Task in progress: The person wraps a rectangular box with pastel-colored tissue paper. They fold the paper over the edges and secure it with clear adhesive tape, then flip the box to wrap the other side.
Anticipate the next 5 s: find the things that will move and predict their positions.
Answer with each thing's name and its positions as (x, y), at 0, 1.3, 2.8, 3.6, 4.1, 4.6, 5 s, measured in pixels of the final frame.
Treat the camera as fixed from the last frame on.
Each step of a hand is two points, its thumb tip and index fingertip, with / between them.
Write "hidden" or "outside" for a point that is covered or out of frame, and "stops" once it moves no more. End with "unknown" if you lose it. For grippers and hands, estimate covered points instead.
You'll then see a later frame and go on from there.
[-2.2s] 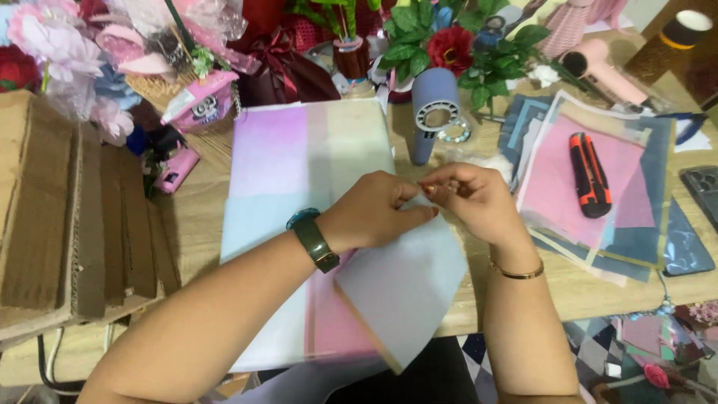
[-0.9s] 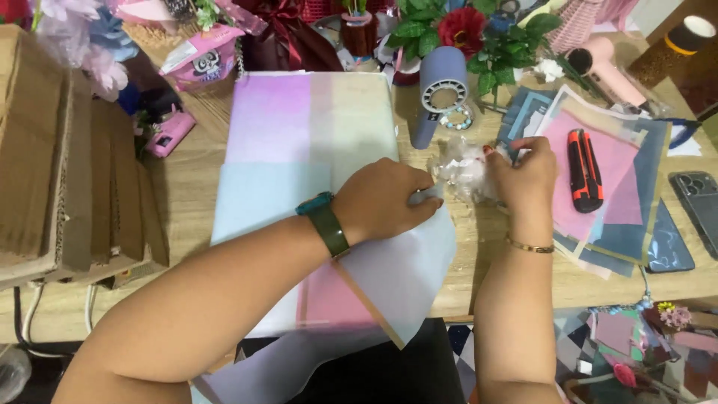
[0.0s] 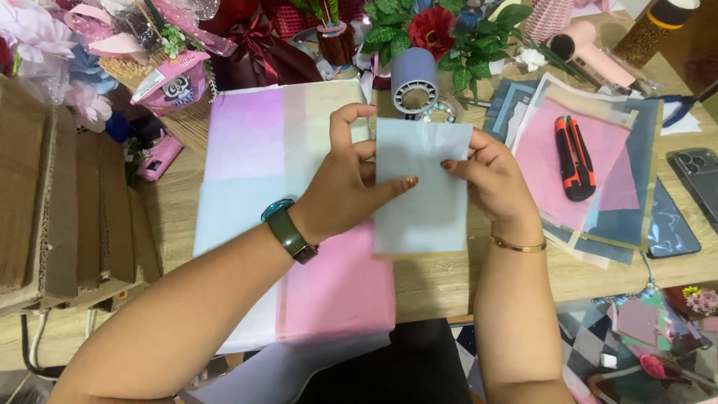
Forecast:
light blue paper sheet with gold edge: (422, 189) (416, 195) (411, 200) (412, 167) (414, 177) (429, 172) (419, 160)
left hand: (410, 179)/(374, 117) (392, 184)/(379, 163) (393, 186)/(388, 161) (386, 189)/(386, 162) (382, 188)/(385, 158) (371, 194)/(397, 143) (369, 186)/(385, 133)
right hand: (447, 164)/(439, 142) (409, 187)/(413, 174) (415, 175)/(415, 171) (459, 145)/(450, 147) (473, 137)/(466, 140) (512, 118)/(508, 119) (482, 144)/(473, 143)

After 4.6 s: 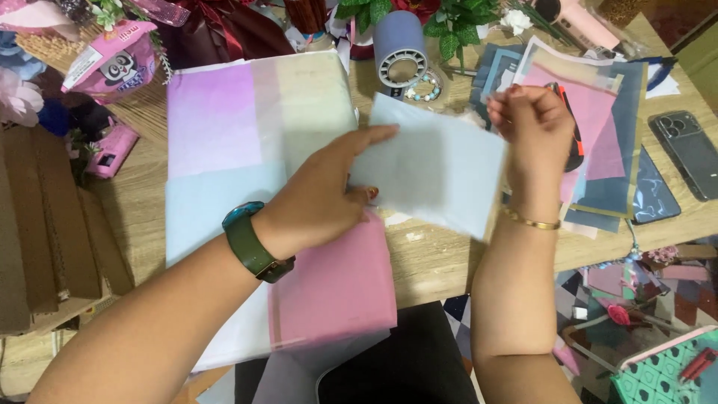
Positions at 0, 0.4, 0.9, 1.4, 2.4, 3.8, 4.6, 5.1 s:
light blue paper sheet with gold edge: (432, 166) (419, 152) (416, 144) (414, 127) (406, 217) (380, 181) (377, 196) (368, 209)
left hand: (369, 194)/(394, 134) (366, 184)/(379, 122) (364, 182)/(371, 121) (371, 175)/(363, 107) (428, 216)/(411, 179) (392, 180)/(369, 142) (382, 206)/(370, 158) (375, 223)/(365, 169)
right hand: (509, 96)/(504, 98) (475, 125)/(465, 123) (471, 127)/(473, 120) (458, 149)/(473, 103) (424, 154)/(443, 102) (397, 174)/(401, 168) (416, 144)/(412, 149) (441, 129)/(433, 132)

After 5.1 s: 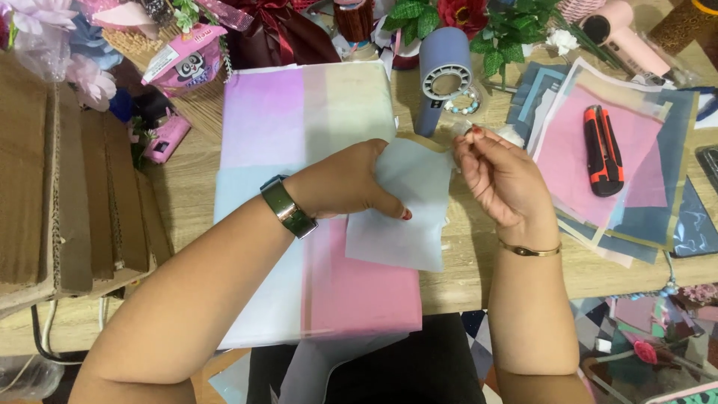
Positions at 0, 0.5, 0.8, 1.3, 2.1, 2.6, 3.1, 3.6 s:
light blue paper sheet with gold edge: (402, 206) (402, 207) (413, 199) (414, 199) (444, 167) (444, 161) (432, 171) (449, 159)
left hand: (408, 220)/(401, 168) (410, 217)/(401, 161) (424, 214)/(411, 155) (438, 173)/(424, 157) (411, 153)/(407, 130) (409, 157)/(421, 141) (420, 169)/(401, 123) (421, 170)/(416, 150)
right hand: (478, 136)/(470, 138) (476, 129)/(478, 131) (474, 156)/(476, 150) (515, 119)/(502, 97) (468, 144)/(486, 100) (483, 125)/(493, 98) (463, 147)/(445, 125) (470, 136)/(463, 127)

